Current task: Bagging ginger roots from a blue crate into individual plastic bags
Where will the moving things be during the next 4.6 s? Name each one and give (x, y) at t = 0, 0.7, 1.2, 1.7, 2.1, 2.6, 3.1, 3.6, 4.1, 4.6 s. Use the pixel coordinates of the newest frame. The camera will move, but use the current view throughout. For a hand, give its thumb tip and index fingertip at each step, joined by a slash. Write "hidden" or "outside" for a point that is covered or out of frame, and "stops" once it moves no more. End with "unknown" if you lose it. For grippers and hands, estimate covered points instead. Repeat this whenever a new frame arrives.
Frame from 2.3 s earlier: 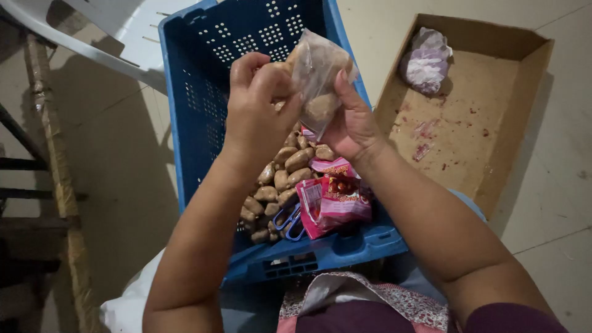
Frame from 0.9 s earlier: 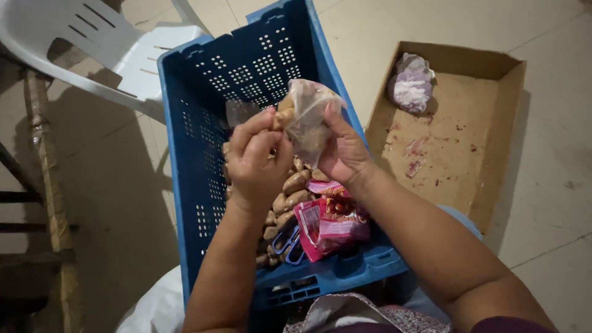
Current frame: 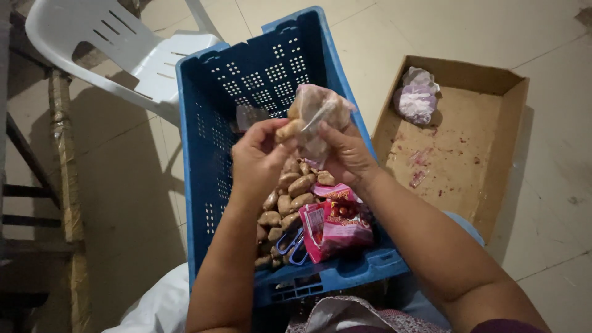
clear-backed pink plastic bag of ginger pieces: (320, 120) (321, 123) (324, 118) (320, 122) (317, 121) (319, 125) (330, 127) (320, 136) (319, 135) (308, 142)
left hand: (299, 145)/(290, 124) (291, 133)/(281, 126) (298, 140)/(289, 120) (303, 144)/(302, 139) (285, 137)/(287, 141) (312, 141)/(302, 132) (315, 137)/(302, 112) (311, 133)/(295, 116) (313, 139)/(298, 119) (306, 148)/(291, 123)
right hand: (314, 123)/(314, 102) (312, 133)/(314, 112) (321, 127)/(316, 110) (314, 134)/(308, 114) (315, 131)/(308, 112) (343, 113)/(307, 109) (346, 101)/(305, 121) (314, 123)/(305, 131) (321, 115)/(311, 132) (298, 133)/(286, 124)

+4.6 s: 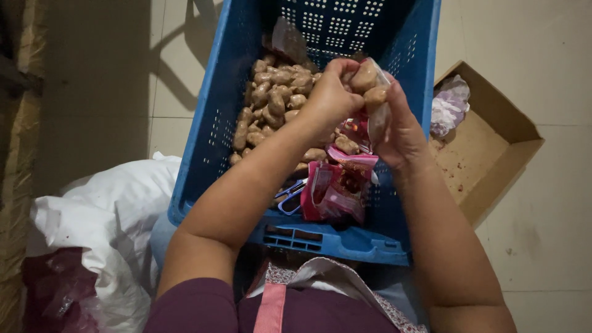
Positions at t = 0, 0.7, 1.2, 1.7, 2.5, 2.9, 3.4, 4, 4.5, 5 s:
clear-backed pink plastic bag of ginger pieces: (375, 98) (386, 91) (386, 90) (383, 88) (379, 93) (377, 93) (378, 88) (386, 86) (387, 84) (391, 85)
left hand: (364, 103)/(360, 67) (367, 100)/(377, 92) (366, 112)/(371, 95) (361, 110)/(370, 97) (364, 109)/(366, 103) (355, 119)/(355, 110) (361, 122)/(357, 110) (361, 107)/(353, 99) (374, 108)/(364, 77) (381, 82)/(372, 61)
right hand: (391, 83)/(365, 65) (388, 88)/(396, 75) (389, 90)/(396, 76) (387, 90)/(394, 79) (385, 98)/(384, 90) (375, 94)/(386, 79) (368, 94)/(392, 75) (411, 81)/(398, 65) (384, 83)/(400, 58) (419, 78)/(391, 71)

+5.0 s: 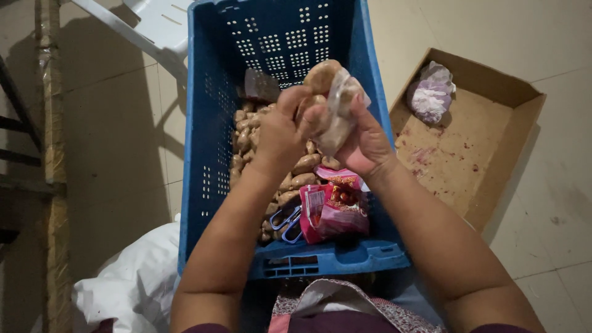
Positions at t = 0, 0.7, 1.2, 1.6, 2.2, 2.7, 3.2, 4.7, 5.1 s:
clear-backed pink plastic bag of ginger pieces: (335, 105) (336, 107) (342, 107) (331, 115) (328, 119) (335, 114) (329, 116) (326, 113) (322, 138)
left hand: (321, 107)/(311, 91) (327, 128)/(316, 124) (317, 118)/(309, 104) (311, 105)/(308, 92) (312, 107)/(304, 96) (328, 115)/(314, 104) (308, 107)/(306, 111) (306, 108)/(300, 113) (316, 120)/(306, 121)
right hand: (357, 92)/(332, 94) (350, 95)/(333, 91) (372, 90)/(336, 85) (347, 95)/(324, 92) (317, 108)/(325, 95) (325, 99)/(334, 92) (335, 98)/(332, 89) (337, 110)/(318, 82) (325, 119)/(319, 121)

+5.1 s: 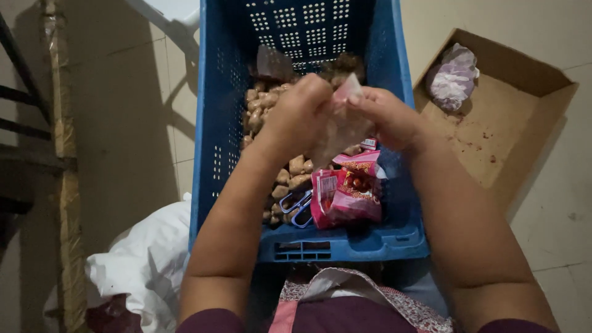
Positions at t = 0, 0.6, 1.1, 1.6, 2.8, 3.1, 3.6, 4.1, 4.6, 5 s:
clear-backed pink plastic bag of ginger pieces: (339, 120) (343, 120) (345, 118) (349, 117) (375, 67) (376, 69) (381, 69) (381, 72) (377, 74) (383, 73)
left hand: (334, 101)/(324, 102) (338, 97)/(325, 98) (344, 94)/(328, 82) (337, 86)/(330, 98) (342, 63)/(355, 51) (348, 83)/(331, 87) (364, 81)/(335, 94) (357, 81)/(334, 83) (357, 88)/(333, 90) (355, 81)/(331, 85)
right hand: (344, 99)/(338, 101) (342, 100)/(346, 94) (355, 89)/(356, 91) (360, 77)/(354, 87) (395, 58)/(375, 47) (390, 68)/(371, 52) (399, 65)/(377, 50) (382, 67)/(380, 60) (375, 72)/(377, 59) (368, 81)/(380, 59)

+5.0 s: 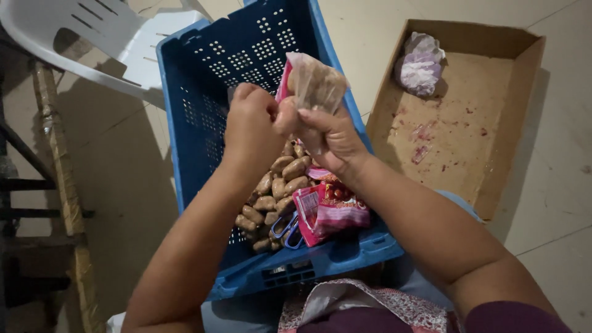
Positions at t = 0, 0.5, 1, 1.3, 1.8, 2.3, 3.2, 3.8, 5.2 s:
clear-backed pink plastic bag of ginger pieces: (312, 95) (308, 92) (301, 97) (301, 100) (287, 125) (286, 126) (294, 129) (300, 133) (294, 130)
left hand: (290, 109)/(272, 117) (293, 130)/(281, 121) (280, 121)/(274, 122) (262, 106)/(254, 91) (264, 97)/(271, 89) (261, 115)/(262, 110) (272, 105)/(278, 115) (277, 105)/(273, 121) (283, 110)/(283, 120)
right hand: (298, 107)/(304, 85) (309, 101)/(303, 88) (305, 102)/(297, 85) (305, 104)/(297, 82) (298, 109)/(287, 97) (296, 109)/(291, 103) (296, 96)/(290, 111) (285, 124)/(291, 119) (310, 99)/(289, 107)

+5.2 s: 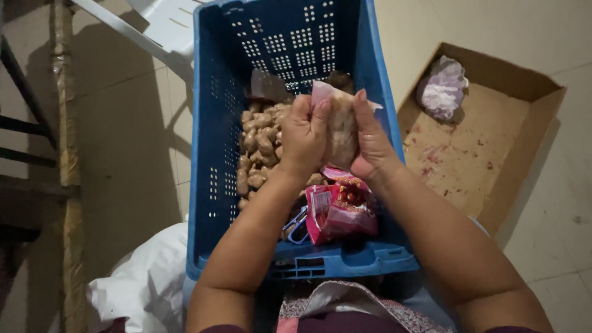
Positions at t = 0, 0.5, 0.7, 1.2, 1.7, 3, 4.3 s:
clear-backed pink plastic bag of ginger pieces: (339, 123) (336, 124) (334, 125) (256, 66) (279, 62) (284, 85) (284, 85)
empty pink printed plastic bag: hidden hidden hidden (345, 137) (345, 137) (331, 143) (327, 160)
left hand: (325, 100)/(321, 112) (318, 97)/(319, 109) (319, 102)/(318, 113) (213, 29)/(226, 51) (268, 39)/(267, 50) (325, 125)/(325, 123) (311, 118)/(309, 110)
right hand: (357, 95)/(330, 100) (353, 90)/(328, 100) (331, 107)/(328, 106) (362, 83)/(363, 80) (379, 78)/(377, 76) (335, 122)/(332, 98) (329, 131)/(327, 127)

